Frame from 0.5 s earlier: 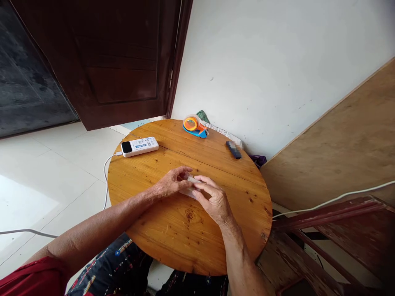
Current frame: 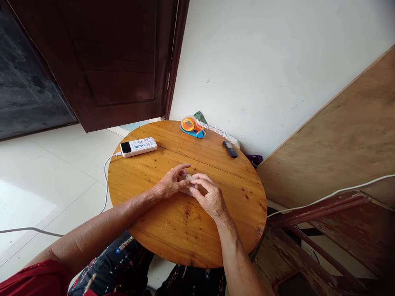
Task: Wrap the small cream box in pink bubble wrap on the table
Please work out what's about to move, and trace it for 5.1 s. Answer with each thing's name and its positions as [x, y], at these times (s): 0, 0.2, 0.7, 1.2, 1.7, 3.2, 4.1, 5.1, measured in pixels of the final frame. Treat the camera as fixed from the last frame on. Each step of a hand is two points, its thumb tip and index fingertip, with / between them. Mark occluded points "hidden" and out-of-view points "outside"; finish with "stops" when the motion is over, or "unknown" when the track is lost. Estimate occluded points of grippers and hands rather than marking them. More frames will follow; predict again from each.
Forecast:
pink bubble wrap sheet: [188, 184] [190, 186] [189, 185] [189, 185] [190, 183] [193, 179] [188, 175] [185, 198]
left hand: [192, 183]/[191, 167] [191, 182]/[190, 166] [181, 179]/[184, 165] [186, 183]/[188, 167] [185, 187]/[189, 165] [179, 164]/[181, 160] [169, 157]/[165, 159] [178, 190]/[178, 189]
right hand: [192, 187]/[189, 184] [199, 182]/[199, 177] [196, 187]/[196, 177] [195, 182]/[192, 181] [199, 166]/[195, 167] [210, 163]/[208, 168] [213, 165]/[211, 170] [198, 215]/[195, 220]

